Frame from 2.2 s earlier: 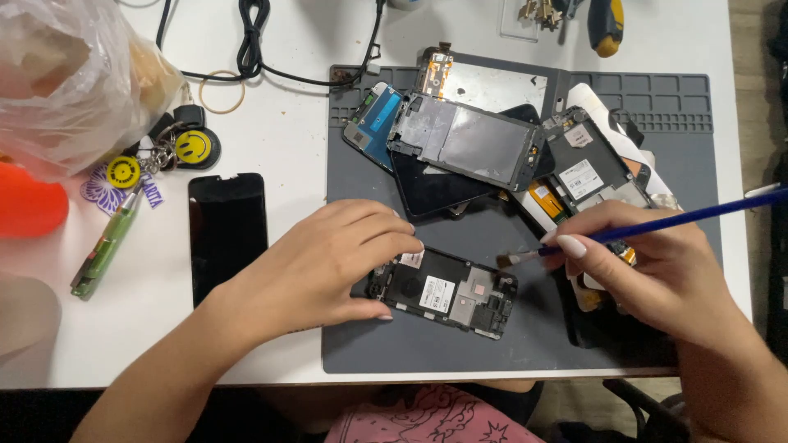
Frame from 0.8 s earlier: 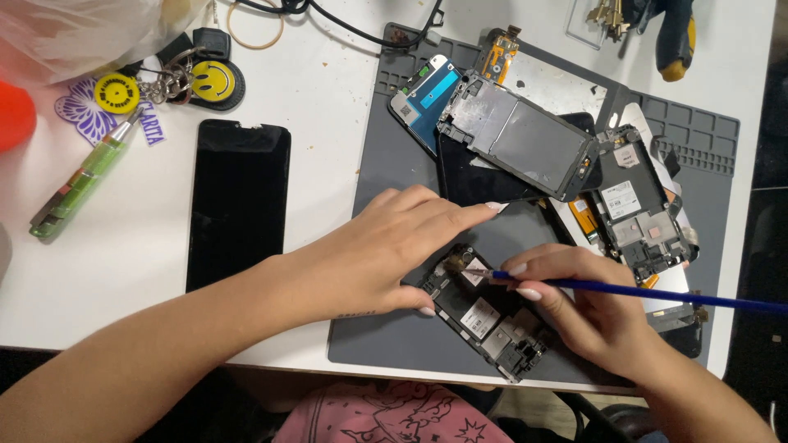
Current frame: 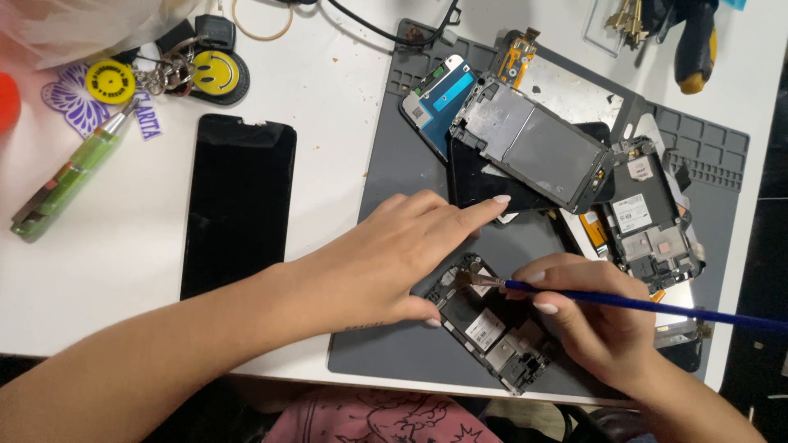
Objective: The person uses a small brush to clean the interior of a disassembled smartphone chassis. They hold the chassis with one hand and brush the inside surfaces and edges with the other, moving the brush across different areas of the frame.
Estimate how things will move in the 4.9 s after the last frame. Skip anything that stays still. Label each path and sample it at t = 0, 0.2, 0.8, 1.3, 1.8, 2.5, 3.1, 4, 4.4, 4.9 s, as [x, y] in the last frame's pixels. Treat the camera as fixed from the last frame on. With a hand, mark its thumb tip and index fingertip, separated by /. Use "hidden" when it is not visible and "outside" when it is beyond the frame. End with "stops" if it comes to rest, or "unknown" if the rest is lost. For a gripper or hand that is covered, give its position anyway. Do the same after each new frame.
blue-handled brush: [625, 302] [626, 302] [628, 306] [605, 343] [582, 361] [593, 344] [581, 351] [594, 351] [601, 349] [598, 339]
left hand: [437, 331]/[500, 202] [438, 328]/[498, 203] [435, 326]/[500, 206] [437, 326]/[500, 211] [440, 325]/[505, 219] [444, 327]/[505, 223] [441, 326]/[504, 226] stops
right hand: [545, 299]/[539, 281] [555, 301]/[548, 276] [569, 299]/[571, 289] [537, 333]/[532, 310] [517, 351]/[506, 326] [530, 320]/[526, 298] [510, 342]/[498, 325] [519, 336]/[511, 328] [523, 321]/[515, 313] [535, 324]/[544, 313]

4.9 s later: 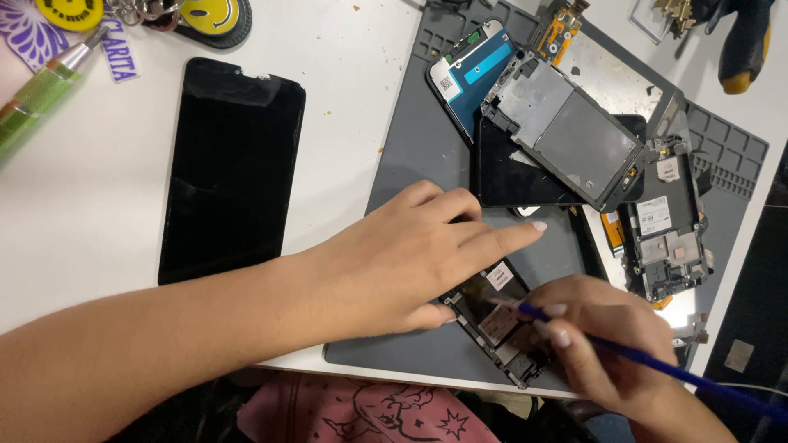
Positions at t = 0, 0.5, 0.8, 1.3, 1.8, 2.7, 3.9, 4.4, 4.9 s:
blue-handled brush: [628, 352] [641, 334] [630, 371] [649, 353] [627, 363] [668, 332] [645, 364] [659, 386] [671, 412]
black phone chassis with white labels: [500, 317] [501, 318] [503, 319] [501, 319] [498, 320] [504, 317] [521, 304] stops
left hand: [449, 319]/[535, 227] [451, 321]/[533, 229] [448, 318]/[532, 229] [449, 319]/[531, 229] [448, 320]/[531, 229] [455, 321]/[531, 216] [466, 310]/[539, 235] [466, 301]/[538, 239] [471, 300]/[536, 237]
right hand: [559, 330]/[569, 318] [573, 305]/[589, 303] [558, 330]/[537, 308] [563, 310]/[553, 295] [540, 331]/[530, 331] [595, 283]/[615, 282] [567, 340]/[568, 321] [588, 361]/[582, 362] [586, 388]/[569, 386]

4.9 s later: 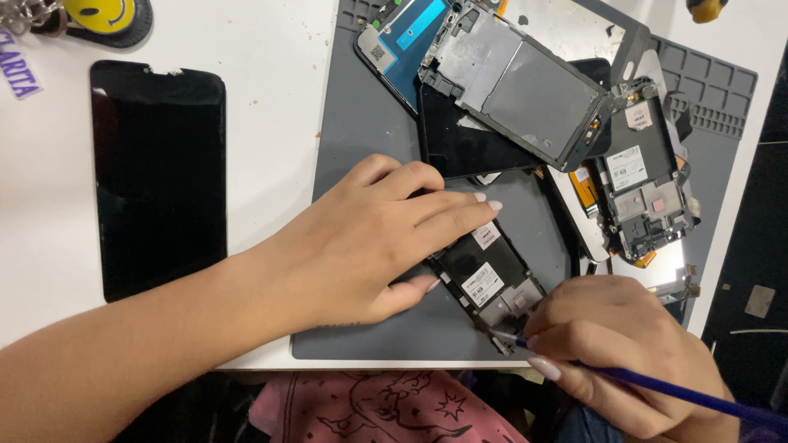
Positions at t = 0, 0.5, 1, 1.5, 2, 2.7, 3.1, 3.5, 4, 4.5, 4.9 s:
blue-handled brush: [637, 378] [665, 372] [640, 306] [633, 299] [629, 312] [683, 291] [671, 292] [659, 329] [647, 323] [658, 299] [637, 313]
right hand: [545, 362]/[535, 360] [574, 366]/[554, 373] [549, 305]/[530, 301] [540, 291]/[522, 285] [537, 293]/[531, 284] [581, 267]/[585, 277] [583, 282]/[578, 280] [584, 327]/[562, 323] [566, 322]/[561, 316] [573, 287]/[570, 287] [544, 310]/[530, 308]

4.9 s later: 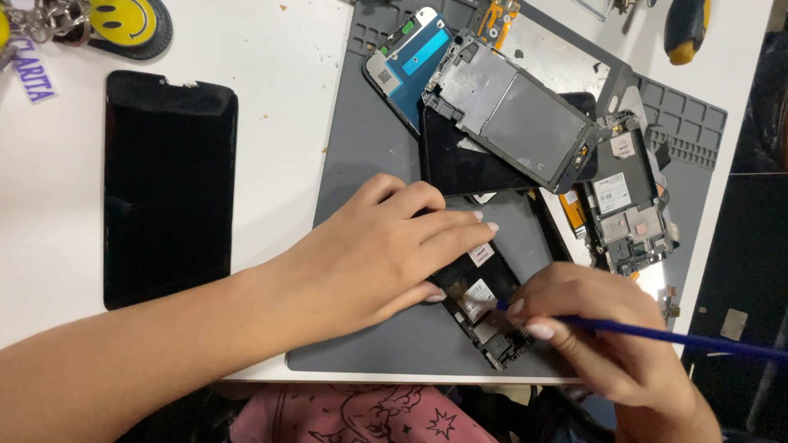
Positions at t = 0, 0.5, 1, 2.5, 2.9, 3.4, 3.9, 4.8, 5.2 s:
blue-handled brush: [622, 329] [621, 312] [630, 317] [635, 308] [626, 303] [631, 311] [665, 288] [622, 380] [614, 381]
black phone chassis with white labels: [481, 294] [481, 294] [481, 295] [482, 294] [481, 294] [482, 292] [486, 296] [514, 255] [502, 242]
left hand: [440, 290]/[486, 228] [442, 291]/[488, 226] [440, 292]/[487, 229] [439, 293]/[487, 228] [438, 292]/[485, 228] [438, 293]/[486, 226] [441, 301]/[493, 233] [460, 254]/[474, 225] [442, 246]/[463, 214]
right hand: [536, 325]/[522, 322] [546, 301]/[536, 296] [548, 314]/[539, 316] [574, 299]/[562, 293] [548, 307]/[529, 306] [552, 313]/[535, 310] [598, 279]/[586, 276] [585, 383]/[570, 351] [585, 343]/[585, 326]

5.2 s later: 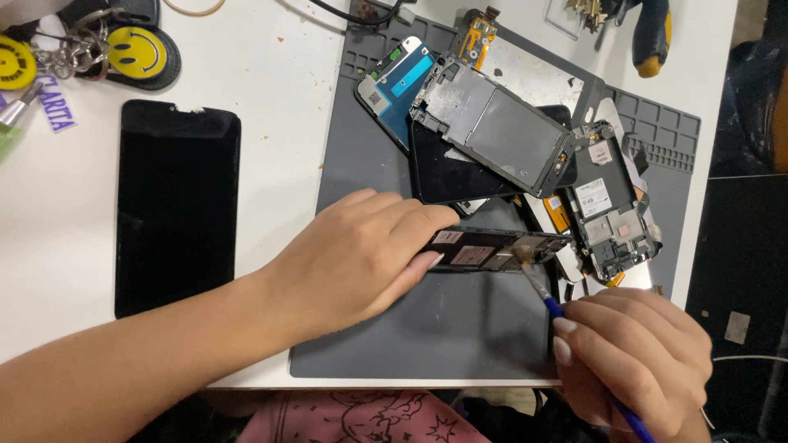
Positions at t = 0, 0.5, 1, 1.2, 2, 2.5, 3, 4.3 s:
blue-handled brush: [593, 375] [571, 365] [588, 360] [597, 376] [580, 359] [584, 358] [581, 365] [615, 371]
right hand: [566, 341]/[565, 324] [528, 333]/[532, 312] [550, 330]/[553, 305] [551, 337]/[553, 315] [545, 335]/[539, 305] [528, 319]/[533, 302] [545, 327]/[551, 308] [573, 326]/[566, 313]

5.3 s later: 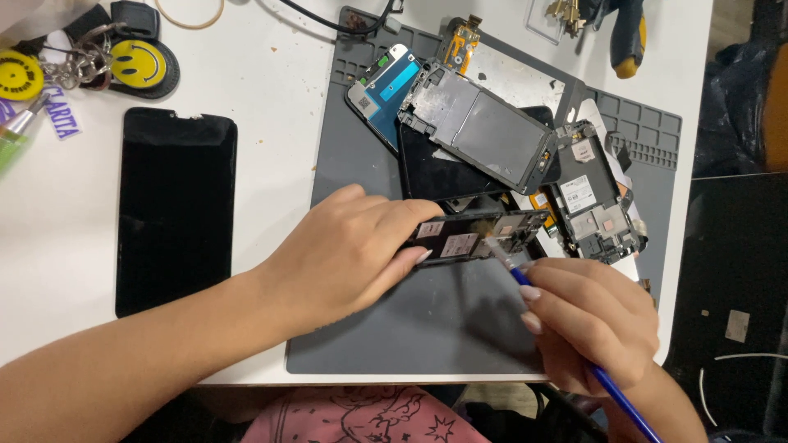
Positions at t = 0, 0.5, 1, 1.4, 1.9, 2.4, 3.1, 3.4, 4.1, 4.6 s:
blue-handled brush: [576, 349] [561, 345] [550, 353] [584, 365] [522, 379] [561, 375] [577, 337] [566, 352] [610, 325] [623, 341]
black phone chassis with white labels: [470, 237] [472, 241] [477, 248] [479, 250] [476, 243] [465, 226] [470, 234] [464, 229] [458, 228] [454, 225]
left hand: [420, 250]/[434, 215] [422, 252]/[440, 222] [429, 251]/[443, 230] [431, 256]/[443, 234] [427, 253]/[444, 223] [421, 243]/[435, 200] [419, 247]/[440, 210] [418, 243]/[435, 206] [412, 235]/[426, 207] [401, 229]/[421, 199]
right hand: [534, 315]/[530, 295] [512, 323]/[507, 298] [507, 336]/[504, 311] [527, 334]/[521, 323] [488, 361]/[457, 323] [519, 332]/[511, 323] [497, 306]/[488, 297] [495, 324]/[482, 313] [540, 292]/[527, 287] [538, 303]/[532, 300]

